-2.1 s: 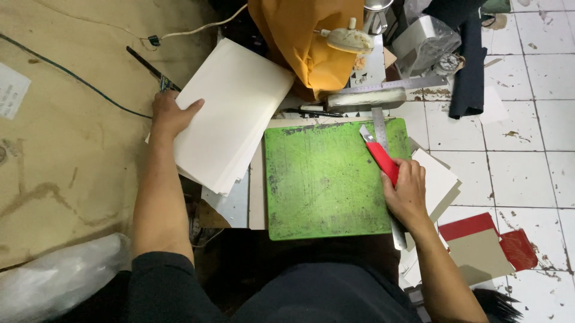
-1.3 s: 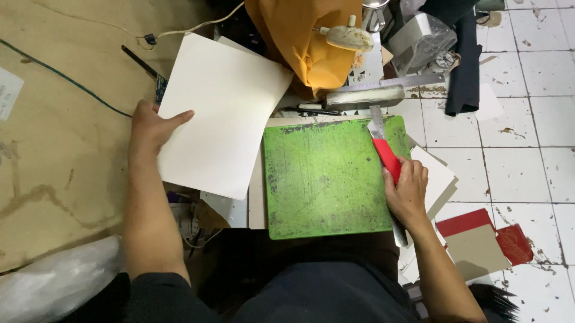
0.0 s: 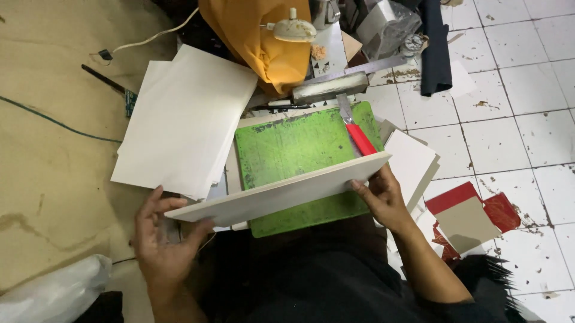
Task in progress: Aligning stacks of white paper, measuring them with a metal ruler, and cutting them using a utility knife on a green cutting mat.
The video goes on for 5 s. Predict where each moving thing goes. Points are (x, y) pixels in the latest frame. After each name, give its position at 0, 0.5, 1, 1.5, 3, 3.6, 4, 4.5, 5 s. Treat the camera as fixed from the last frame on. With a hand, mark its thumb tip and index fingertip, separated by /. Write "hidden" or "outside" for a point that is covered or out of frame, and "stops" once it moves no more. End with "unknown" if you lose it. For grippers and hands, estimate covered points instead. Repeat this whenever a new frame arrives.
stack of white paper: (280, 194) (278, 209) (285, 197) (297, 192) (306, 193) (287, 197) (289, 197) stops
left hand: (213, 215)/(170, 189) (221, 229)/(206, 221) (222, 223)/(200, 205) (242, 187)/(229, 170) (230, 192)/(226, 177) (258, 130)/(237, 101) (256, 132)/(237, 101) (252, 128)/(237, 101) (255, 126)/(238, 100)
right hand: (354, 183)/(358, 154) (356, 190)/(363, 156) (364, 192)/(361, 186) (359, 197)/(356, 196) (357, 206)/(359, 192) (336, 312)/(306, 229) (285, 187)/(273, 161) stops

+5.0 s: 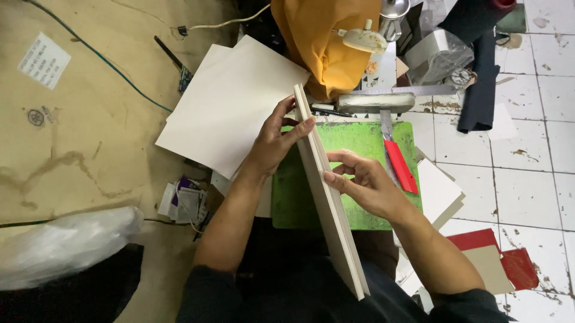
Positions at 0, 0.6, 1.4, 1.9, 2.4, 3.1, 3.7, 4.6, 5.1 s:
stack of white paper: (330, 193) (333, 193) (347, 198) (349, 199) (350, 201) (350, 197) (351, 199) stops
right hand: (328, 177)/(319, 157) (337, 171)/(337, 133) (329, 180)/(326, 168) (333, 177)/(329, 167) (337, 175)/(331, 168) (357, 169)/(336, 158) (345, 175)/(334, 160) (332, 183)/(327, 169) (336, 180)/(329, 169)

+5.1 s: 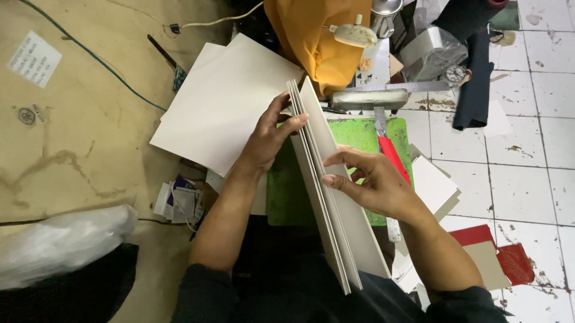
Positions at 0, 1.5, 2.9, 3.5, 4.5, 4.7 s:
stack of white paper: (345, 197) (346, 196) (347, 199) (347, 198) (353, 180) (370, 179)
stack of white paper: hidden hidden hidden hidden (316, 190) (329, 186)
right hand: (329, 175)/(322, 164) (331, 175)/(323, 167) (322, 179)/(324, 170) (326, 176)/(323, 172) (366, 166)/(362, 119) (375, 158)/(372, 127)

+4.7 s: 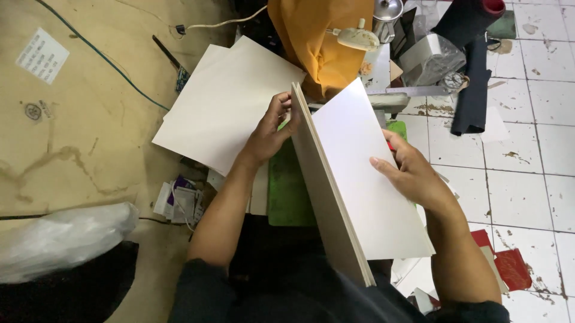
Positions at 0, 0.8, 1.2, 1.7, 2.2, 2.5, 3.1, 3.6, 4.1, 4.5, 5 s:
red utility knife: (391, 144) (391, 144) (391, 144) (391, 144) (400, 156) (404, 151) (468, 212) (370, 217) (383, 143) (411, 145) (416, 147)
metal ruler: (380, 123) (380, 123) (380, 123) (380, 123) (380, 123) (395, 164) (413, 172) (345, 164) (329, 166) (346, 169) (359, 166)
stack of white paper: (370, 179) (363, 184) (362, 181) (317, 195) (306, 192) (311, 189) (324, 186) (328, 181) stops
stack of white paper: (329, 187) (221, 140) (217, 117) (199, 111) stops
left hand: (301, 117)/(298, 94) (152, 185)/(163, 193) (167, 163)/(174, 166) (269, 183)/(271, 177) (278, 156)/(280, 152) (288, 150)/(291, 146) (304, 147)/(312, 138) (344, 175)/(334, 161) (295, 179)/(309, 169) (329, 183)/(327, 169) (355, 188)/(356, 167)
right hand: (375, 159)/(372, 128) (387, 164)/(383, 142) (390, 163)/(388, 171) (354, 203)/(365, 188) (390, 170)/(403, 155) (394, 165)/(407, 154) (448, 231)/(450, 227) (349, 247)/(350, 236) (367, 176)/(375, 151) (359, 181)/(377, 158) (368, 182)/(383, 163)

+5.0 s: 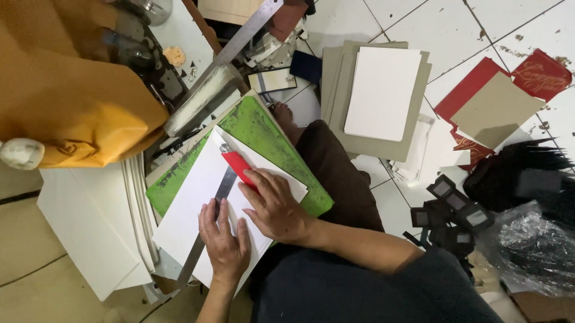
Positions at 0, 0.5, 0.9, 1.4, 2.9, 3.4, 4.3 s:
stack of white paper: (88, 229) (88, 229) (88, 229) (88, 229) hidden (86, 231) (95, 209)
thick pile of white paper: (115, 205) (115, 205) (115, 205) (115, 205) (115, 205) (115, 205) (96, 192)
left hand: (240, 219)/(224, 201) (241, 217)/(225, 199) (240, 218)/(224, 200) (240, 218)/(224, 200) (224, 223)/(203, 208) (96, 282)/(84, 302) (92, 258)/(108, 245)
right hand: (244, 208)/(240, 183) (244, 209)/(240, 186) (244, 208)/(239, 188) (244, 209)/(240, 190) (240, 211)/(235, 196) (148, 228)/(143, 194) (109, 174)/(125, 151)

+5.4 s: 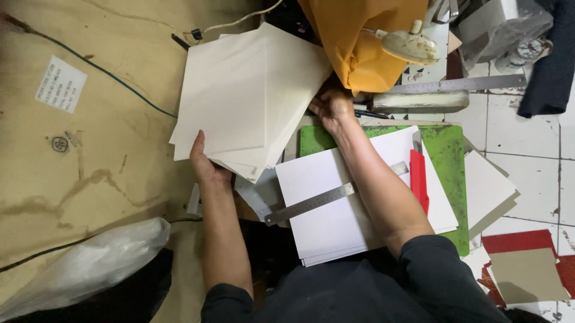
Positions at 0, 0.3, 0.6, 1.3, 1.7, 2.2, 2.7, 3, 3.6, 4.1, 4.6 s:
left hand: (201, 128)/(213, 127) (196, 124)/(210, 119) (200, 124)/(213, 120) (202, 121)/(214, 119) (206, 120)/(217, 119) (206, 123)/(218, 122) (206, 130)/(219, 129) (206, 128)/(220, 126) (211, 122)/(217, 117) (222, 128)/(227, 126) (223, 124)/(231, 121)
right hand: (320, 94)/(320, 86) (321, 86)/(320, 76) (310, 99)/(309, 88) (295, 98)/(298, 98) (292, 110)/(290, 113) (294, 132)/(291, 133) (288, 144)/(285, 143) (291, 143)/(286, 148) (278, 145)/(275, 142) (275, 149)/(272, 145) (283, 144)/(284, 144)

